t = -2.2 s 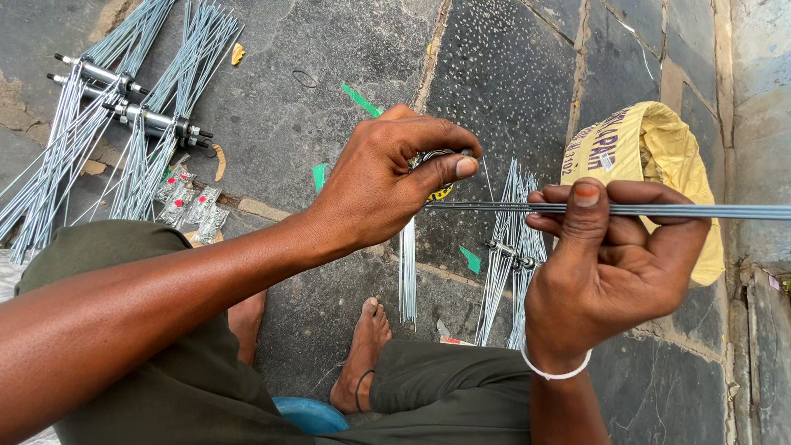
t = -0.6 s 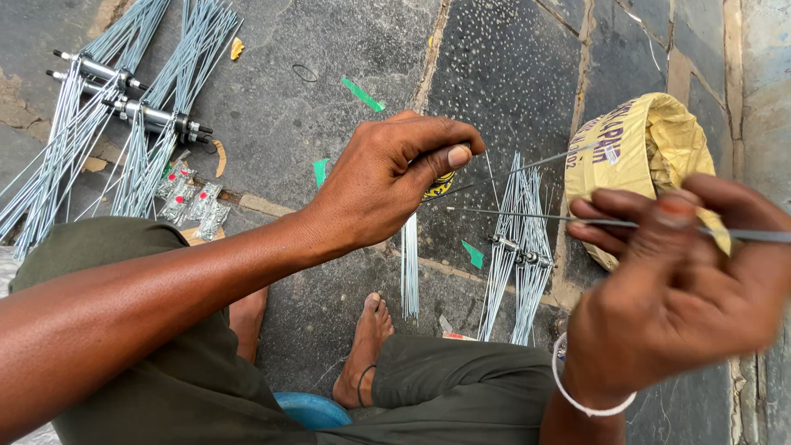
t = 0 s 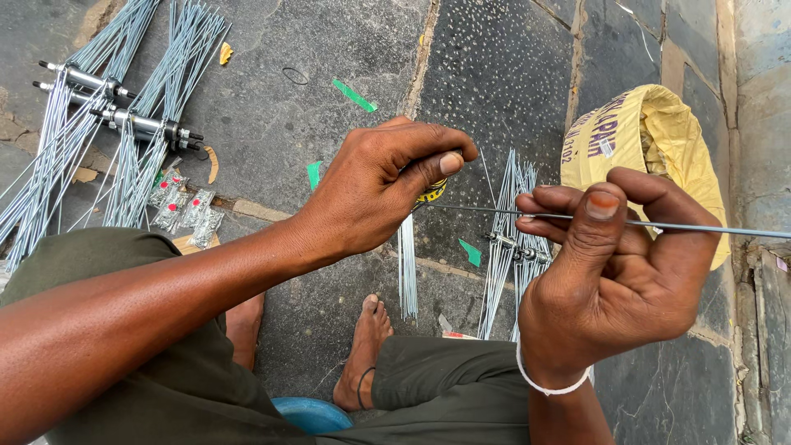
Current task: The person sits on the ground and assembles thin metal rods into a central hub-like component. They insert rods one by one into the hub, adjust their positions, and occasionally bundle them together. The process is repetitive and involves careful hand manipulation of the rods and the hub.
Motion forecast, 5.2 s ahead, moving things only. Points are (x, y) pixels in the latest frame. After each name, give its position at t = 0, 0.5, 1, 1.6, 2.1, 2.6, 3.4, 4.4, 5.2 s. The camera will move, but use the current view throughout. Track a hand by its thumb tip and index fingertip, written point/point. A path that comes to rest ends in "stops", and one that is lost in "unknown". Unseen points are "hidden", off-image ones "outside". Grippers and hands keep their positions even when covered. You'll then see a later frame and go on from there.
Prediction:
silver bicycle wheel hub with yellow flanges: (429, 188) (413, 149) (398, 100) (395, 158) (403, 162) (408, 166) (409, 171) stops
bunch of thin metal spokes: hidden hidden hidden (622, 217) (573, 199) (566, 188) (568, 199) (479, 205) (588, 195)
left hand: (456, 164)/(468, 153) (435, 124)/(446, 109) (425, 102)/(431, 83) (436, 142)/(441, 130) (446, 152)/(450, 139) (451, 156)/(454, 139) (455, 164)/(459, 146) stops
right hand: (588, 191)/(605, 179) (440, 198)/(439, 200) (405, 241)/(408, 238) (709, 185)/(723, 191) (575, 177)/(609, 182) (530, 160)/(553, 164) (583, 171)/(612, 182) (486, 189)/(486, 187) (543, 173)/(565, 168)

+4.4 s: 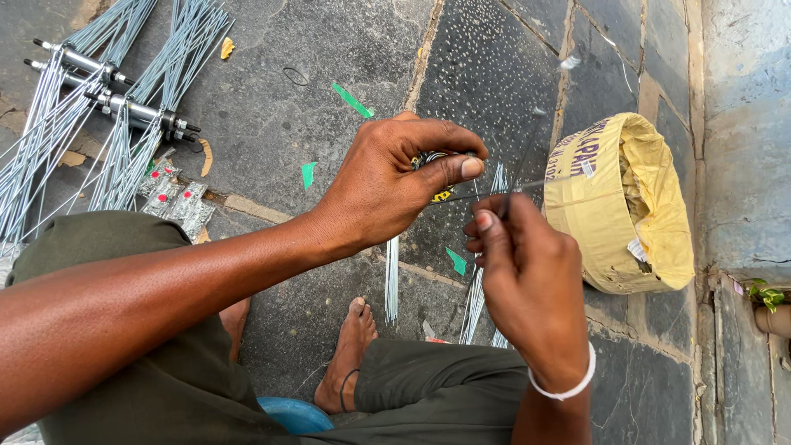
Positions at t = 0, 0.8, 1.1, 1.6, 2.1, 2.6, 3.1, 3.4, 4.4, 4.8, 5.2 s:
silver bicycle wheel hub with yellow flanges: (435, 177) (436, 179) (439, 187) (440, 190) (438, 190) (432, 187) (439, 162) (429, 162) (432, 185) (432, 193) (440, 198)
bunch of thin metal spokes: (501, 216) (613, 213) (613, 223) (603, 220) (603, 222) hidden hidden hidden hidden hidden hidden
thin metal spoke: hidden hidden hidden hidden hidden hidden hidden (391, 249) (643, 225) (638, 212) (630, 208)
left hand: (477, 169)/(480, 154) (476, 171)/(480, 157) (471, 167)/(477, 154) (473, 170)/(481, 160) (471, 168)/(479, 159) (461, 163)/(469, 156) (456, 144)/(468, 137) (454, 143)/(460, 136) (467, 162)/(474, 160) (471, 171)/(479, 167) (477, 179)/(482, 172)
right hand: (509, 201)/(508, 198) (570, 190)/(591, 187) (604, 188)/(625, 181) (574, 192)/(593, 189) (561, 190)/(578, 184) (481, 180)/(484, 175) (388, 246)/(394, 246) (388, 246)/(391, 250) (613, 213)/(639, 206) (601, 202)/(624, 195) (582, 202)/(598, 198)

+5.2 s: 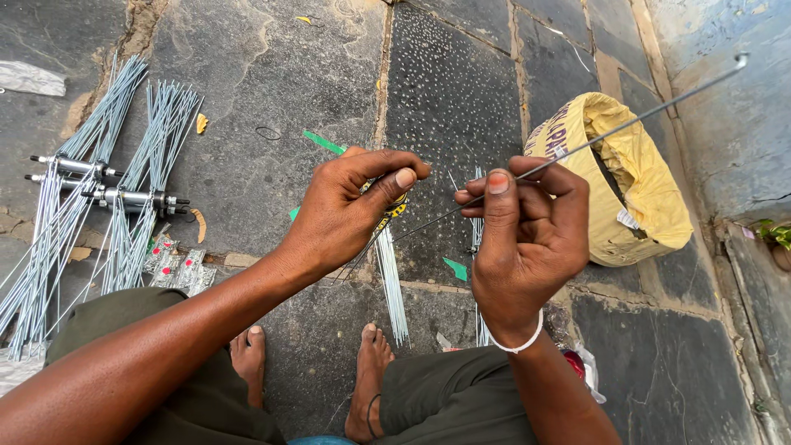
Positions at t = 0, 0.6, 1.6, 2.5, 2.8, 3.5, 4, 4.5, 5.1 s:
silver bicycle wheel hub with yellow flanges: (389, 204) (396, 206) (392, 211) (344, 187) (346, 199) (330, 242) (344, 254) (341, 263) (357, 266)
thin metal spoke: (538, 169) (557, 186) hidden hidden hidden hidden hidden hidden hidden
left hand: (412, 180)/(422, 172) (415, 184)/(427, 176) (407, 189)/(424, 179) (357, 133)/(368, 128) (336, 113)/(346, 110) (260, 96)/(309, 149) (216, 78)/(291, 153) (242, 92)/(299, 165) (387, 187)/(401, 197)
right hand: (496, 176)/(511, 168) (519, 187)/(533, 184) (381, 230)/(408, 185) (438, 263)/(437, 246) (468, 173)/(493, 170) (398, 237)/(390, 222) (386, 264)/(381, 253) (387, 262)/(380, 254) (406, 214)/(431, 181)

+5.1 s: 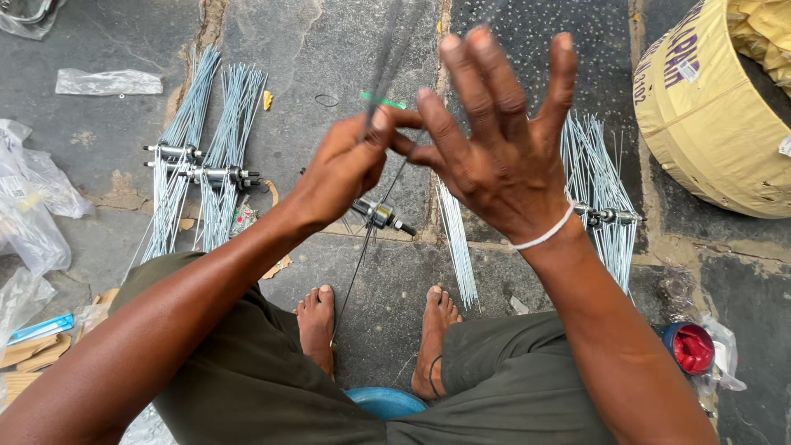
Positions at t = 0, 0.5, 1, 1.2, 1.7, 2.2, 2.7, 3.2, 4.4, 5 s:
silver bicycle wheel hub with yellow flanges: (366, 209) (342, 183) (324, 163) (321, 160) (354, 173) (312, 132) (317, 131) (278, 218) (305, 220) (294, 220)
bunch of thin metal spokes: hidden hidden hidden hidden hidden hidden (466, 218) (626, 62) (460, 221) (441, 220)
left hand: (381, 115)/(416, 131) (285, 29)/(325, 89) (264, 9)/(309, 65) (270, 9)/(310, 64) (321, 32)/(355, 97) (276, 19)/(307, 100) (245, 9)/(294, 91) (103, 108)/(204, 153) (189, 174)/(257, 203) (170, 175)/(236, 199)
right hand: (415, 147)/(439, 105) (354, 226)/(380, 214) (367, 204)/(383, 221) (380, 212)/(391, 195) (376, 23)/(364, 3) (439, 233)/(456, 225) (461, 206)/(466, 207) (622, 54)/(625, 34) (561, 218)/(537, 188) (447, 209)/(438, 204)

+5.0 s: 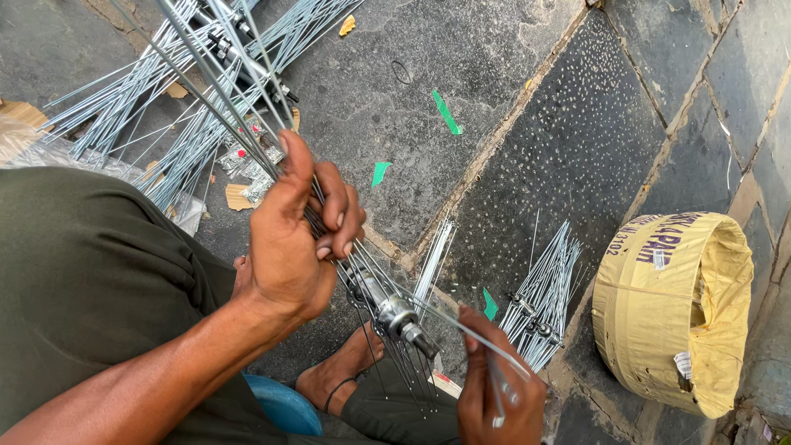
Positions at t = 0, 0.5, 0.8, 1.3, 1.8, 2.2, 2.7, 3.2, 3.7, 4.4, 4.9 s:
silver bicycle wheel hub with yellow flanges: (383, 303) (402, 320) (408, 314) (411, 295) (423, 317) (410, 319) (400, 318) (409, 318) (409, 311) (407, 292) (410, 288)
bunch of thin metal spokes: (476, 340) (503, 368) (443, 377) (427, 359) (487, 305) outside outside outside outside (682, 428) outside
left hand: (270, 146)/(323, 221) (240, 143)/(303, 233) (226, 162)/(305, 250) (246, 160)/(317, 241) (291, 117)/(345, 198) (214, 102)/(298, 180) (210, 103)/(292, 179) (228, 106)/(302, 184) (227, 100)/(301, 184) (235, 98)/(305, 176) (229, 102)/(303, 173)
right hand: (491, 336)/(480, 319) (606, 335)/(602, 321) (516, 301)/(516, 292) (488, 287)/(489, 273) (524, 312)/(509, 281) outside outside outside outside (674, 422)/(684, 394) outside

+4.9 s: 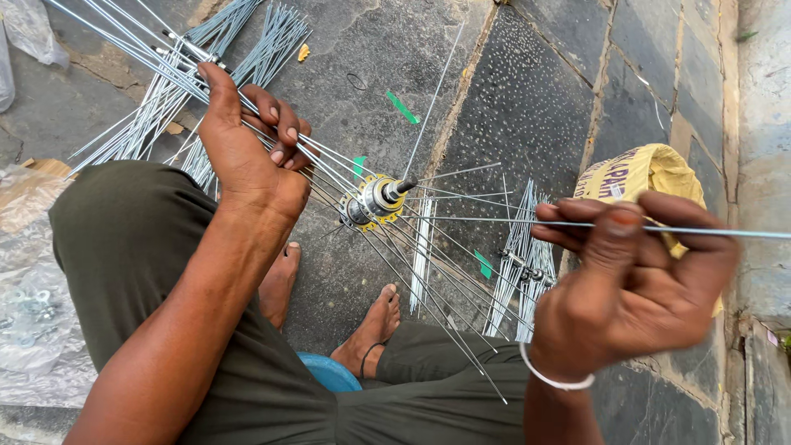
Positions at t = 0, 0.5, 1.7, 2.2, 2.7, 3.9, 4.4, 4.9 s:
silver bicycle wheel hub with yellow flanges: (371, 201) (371, 203) (328, 165) (356, 159) (373, 172) (360, 178) stops
bunch of thin metal spokes: (593, 225) (577, 212) hidden hidden hidden hidden hidden hidden
bunch of thin metal spokes: hidden hidden (418, 239) (526, 184) hidden (526, 165) (522, 181) (497, 193)
left hand: (193, 71)/(262, 117) (188, 70)/(259, 120) (210, 89)/(221, 123) (160, 59)/(238, 111) (167, 65)/(252, 105) (160, 71)/(247, 111) stops
right hand: (629, 206)/(640, 204) (544, 177)/(560, 178) (420, 225)/(426, 223) (524, 177)/(527, 172) unknown

